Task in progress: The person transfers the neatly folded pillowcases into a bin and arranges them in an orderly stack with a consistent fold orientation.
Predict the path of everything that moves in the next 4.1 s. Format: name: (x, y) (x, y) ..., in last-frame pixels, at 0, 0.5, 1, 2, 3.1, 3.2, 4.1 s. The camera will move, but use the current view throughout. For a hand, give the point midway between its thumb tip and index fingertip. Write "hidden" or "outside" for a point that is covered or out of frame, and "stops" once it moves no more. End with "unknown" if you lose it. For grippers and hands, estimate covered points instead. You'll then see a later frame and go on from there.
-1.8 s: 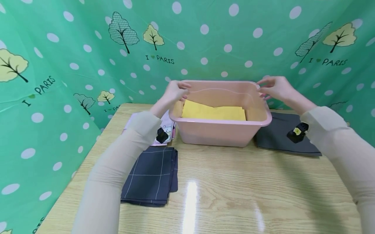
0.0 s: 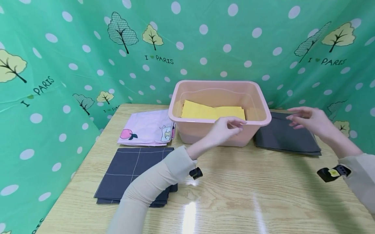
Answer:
left hand: (243, 127) (254, 140) (257, 146) (265, 146) (268, 139) (268, 138) (265, 141)
right hand: (289, 113) (293, 122) (295, 128) (302, 132) (305, 129) (305, 130) (306, 135)

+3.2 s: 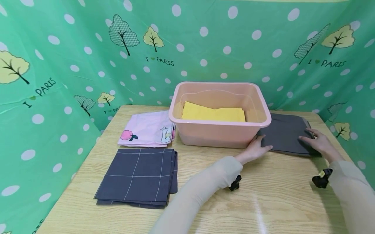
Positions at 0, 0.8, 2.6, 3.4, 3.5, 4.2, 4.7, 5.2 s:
folded plain gray pillowcase: (287, 135) (288, 137) (300, 150) (302, 156) (303, 157) (307, 165) (293, 168) (280, 169)
left hand: (268, 140) (266, 143) (273, 152) (271, 156) (271, 156) (271, 163) (258, 165) (245, 168)
right hand: (305, 132) (307, 137) (318, 138) (323, 145) (324, 146) (334, 154) (323, 159) (312, 163)

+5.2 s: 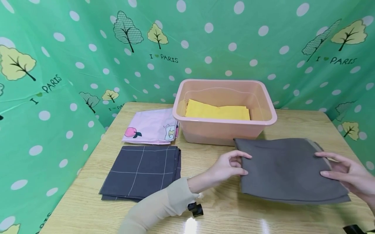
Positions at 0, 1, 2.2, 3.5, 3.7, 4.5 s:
folded plain gray pillowcase: (285, 169) (256, 166) (240, 168) (232, 129) (232, 126) (229, 113)
left hand: (249, 167) (218, 167) (200, 172) (194, 131) (194, 127) (194, 113)
right hand: (319, 164) (287, 165) (275, 170) (262, 130) (261, 126) (257, 111)

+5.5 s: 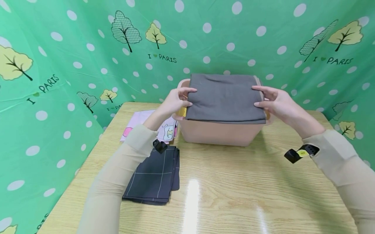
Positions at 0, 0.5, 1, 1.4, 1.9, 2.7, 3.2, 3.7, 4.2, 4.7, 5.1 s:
folded plain gray pillowcase: (225, 98) (224, 96) (223, 96) (223, 98) (218, 111) stops
left hand: (192, 97) (192, 94) (192, 94) (192, 95) (188, 96) (186, 103) (184, 108) (176, 117) (165, 127) (152, 134) (144, 138)
right hand: (252, 93) (250, 91) (249, 92) (248, 93) (249, 99) (242, 106) (235, 113) (227, 127) (217, 138) (206, 145) (197, 147)

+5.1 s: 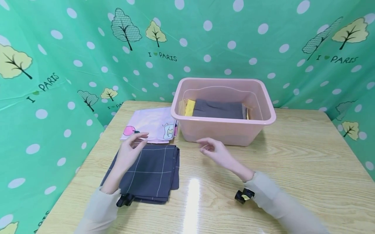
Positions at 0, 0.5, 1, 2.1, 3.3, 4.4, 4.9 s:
left hand: (144, 137) (134, 141) (126, 147) (113, 156) (116, 162) (115, 168) (119, 166)
right hand: (197, 147) (190, 151) (182, 155) (173, 159) (166, 162) (166, 165) (169, 165)

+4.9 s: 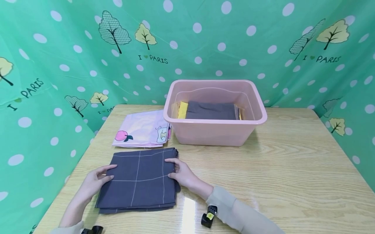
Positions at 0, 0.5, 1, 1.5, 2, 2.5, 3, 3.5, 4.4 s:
folded navy checked pillowcase: (139, 179) (145, 178) (151, 176) (157, 176) (165, 176) (175, 175) (183, 175) (189, 174) (194, 166)
left hand: (111, 172) (116, 168) (122, 167) (128, 166) (137, 166) (147, 166) (154, 165) (159, 164) (156, 160)
right hand: (163, 169) (169, 167) (174, 166) (180, 164) (188, 163) (198, 162) (207, 162) (217, 162) (226, 159)

